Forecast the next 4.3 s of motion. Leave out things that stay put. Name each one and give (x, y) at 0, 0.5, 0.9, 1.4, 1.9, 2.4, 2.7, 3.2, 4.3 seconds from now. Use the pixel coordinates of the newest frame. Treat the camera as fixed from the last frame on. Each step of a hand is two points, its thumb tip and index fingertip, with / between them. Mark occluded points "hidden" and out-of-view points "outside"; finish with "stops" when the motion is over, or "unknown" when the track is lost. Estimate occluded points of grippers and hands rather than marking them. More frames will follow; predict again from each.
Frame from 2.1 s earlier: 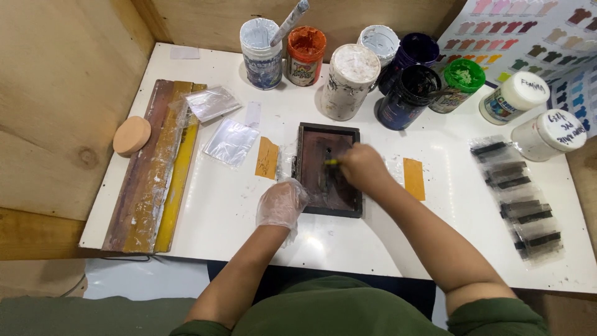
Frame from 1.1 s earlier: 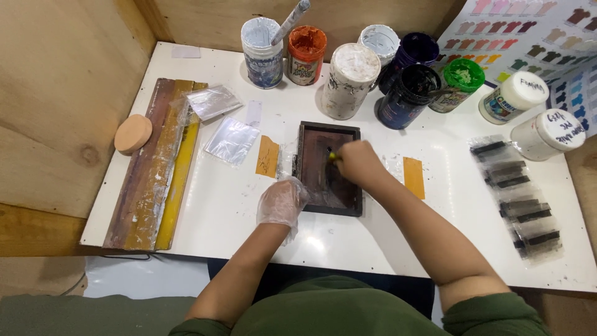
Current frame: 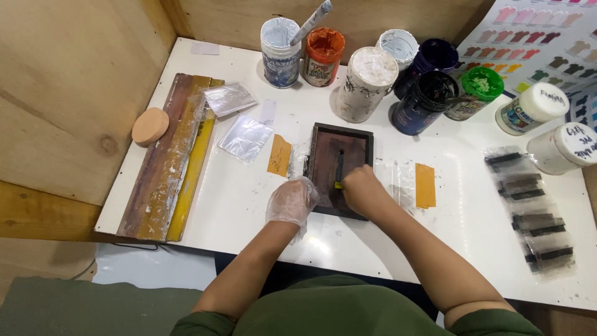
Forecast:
small dark wooden screen-printing frame: (340, 171) (341, 170) (340, 170) (340, 170) (340, 170) (341, 169) (341, 170) (341, 170) (332, 161)
small yellow squeegee: (339, 185) (350, 177) (343, 179) (340, 181) (348, 192) (384, 213) stops
right hand: (349, 189)/(350, 191) (358, 184)/(358, 179) (350, 186)/(348, 181) (346, 186)/(350, 187) (359, 198)/(357, 189) (376, 195)/(371, 185) (382, 196)/(386, 177) stops

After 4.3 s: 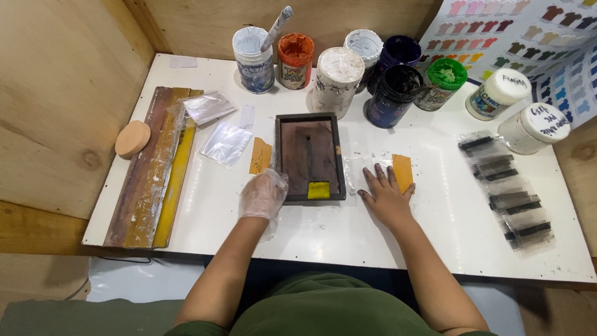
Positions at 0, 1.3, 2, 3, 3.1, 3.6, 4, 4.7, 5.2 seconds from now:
small dark wooden screen-printing frame: (310, 158) (353, 171) stops
small yellow squeegee: (319, 190) (319, 190) (319, 190) (319, 190) (319, 190) (319, 190) (319, 190) (380, 178) (379, 192)
left hand: (283, 187)/(280, 187) (324, 201)/(316, 202) (332, 207)/(321, 200) (329, 205)/(321, 201) (328, 206)/(319, 200) (331, 204)/(321, 200) (330, 202)/(320, 200) stops
right hand: (361, 191)/(365, 171) (386, 201)/(389, 196) (391, 202)/(391, 194) (392, 201)/(392, 195) (392, 202)/(392, 195) (390, 201)/(391, 194) (377, 210)/(384, 189) (387, 187)/(384, 178) (392, 202)/(385, 191)

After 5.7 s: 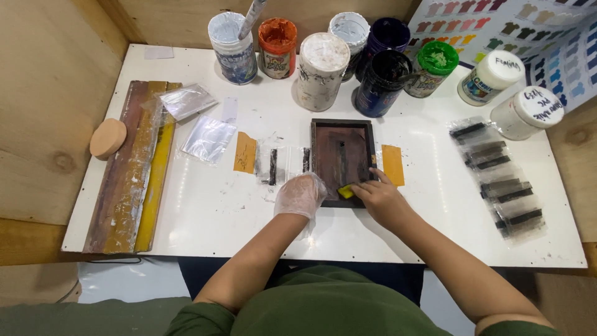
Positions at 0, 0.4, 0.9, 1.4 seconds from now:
small yellow squeegee: (348, 191) (358, 169) (347, 185) (347, 185)
right hand: (360, 196)/(352, 191) (373, 172)/(367, 165) (356, 191)/(350, 186) (362, 188)/(356, 190)

